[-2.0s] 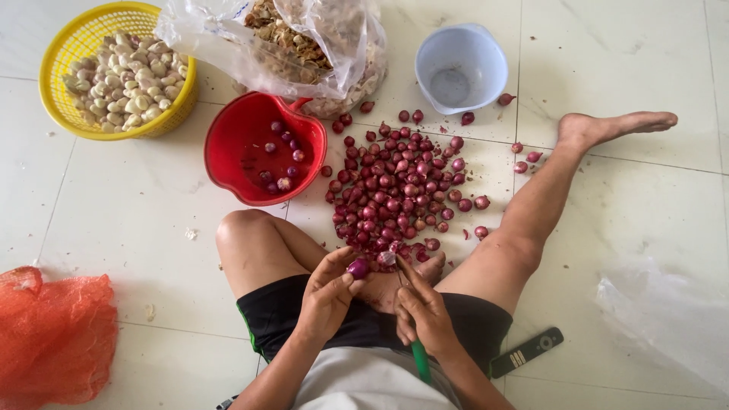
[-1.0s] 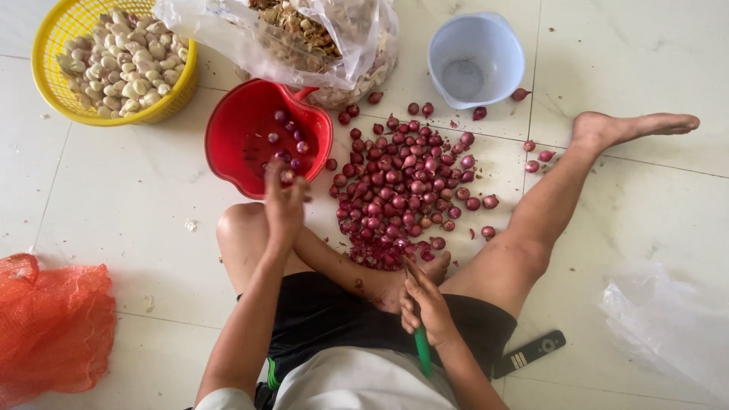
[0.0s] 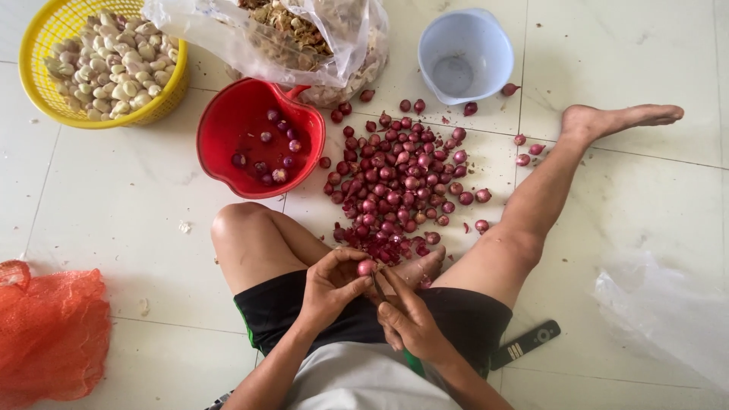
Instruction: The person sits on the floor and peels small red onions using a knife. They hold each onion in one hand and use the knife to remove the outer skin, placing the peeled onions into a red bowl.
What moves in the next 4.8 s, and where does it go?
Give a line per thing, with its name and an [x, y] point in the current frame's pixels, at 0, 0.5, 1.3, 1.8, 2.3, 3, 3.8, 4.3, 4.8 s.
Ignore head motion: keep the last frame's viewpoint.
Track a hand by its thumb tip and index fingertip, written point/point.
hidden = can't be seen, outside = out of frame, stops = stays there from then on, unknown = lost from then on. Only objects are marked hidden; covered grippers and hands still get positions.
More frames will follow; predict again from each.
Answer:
green-handled knife: [400, 335] [396, 338] [403, 339] [394, 341] [396, 338] [405, 347] [412, 346] [395, 346] [400, 348]
small red onion: [366, 268] [364, 281] [354, 263] [363, 274] [367, 282] [367, 275] [367, 289] [360, 285] [359, 284]
left hand: [369, 283]/[364, 259] [372, 294]/[366, 276] [352, 273]/[351, 246] [365, 288]/[360, 265] [375, 295]/[366, 273] [364, 288]/[366, 260] [364, 301]/[363, 264] stops
right hand: [383, 306]/[380, 263] [384, 306]/[373, 275] [389, 300]/[389, 256] [378, 311]/[374, 264] [386, 301]/[377, 275] [385, 317]/[378, 265] [404, 309]/[375, 277] [379, 328]/[370, 282] [381, 328]/[372, 282]

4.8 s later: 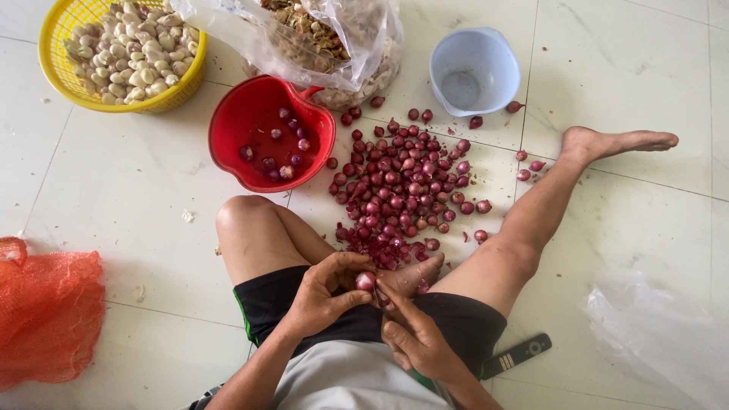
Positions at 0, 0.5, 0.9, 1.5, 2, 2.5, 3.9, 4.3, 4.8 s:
green-handled knife: [402, 346] [407, 340] [410, 337] [405, 339] [403, 341] [411, 331] stops
left hand: [369, 300]/[368, 261] [366, 295]/[369, 261] [362, 279]/[362, 256] [365, 288]/[365, 249] [368, 282]/[366, 256] [362, 279]/[360, 250] [365, 285]/[362, 257] stops
right hand: [385, 325]/[377, 281] [393, 312]/[389, 271] [402, 301]/[401, 262] [396, 305]/[384, 259] [393, 302]/[378, 268] [410, 288]/[402, 252] [391, 302]/[384, 262] [395, 305]/[380, 267] [397, 299]/[389, 259]

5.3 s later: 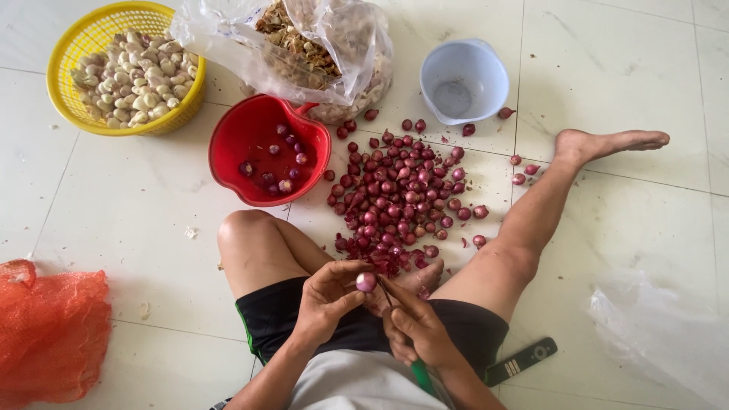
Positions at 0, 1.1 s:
right hand: [394, 313]/[377, 276] [397, 308]/[394, 263]

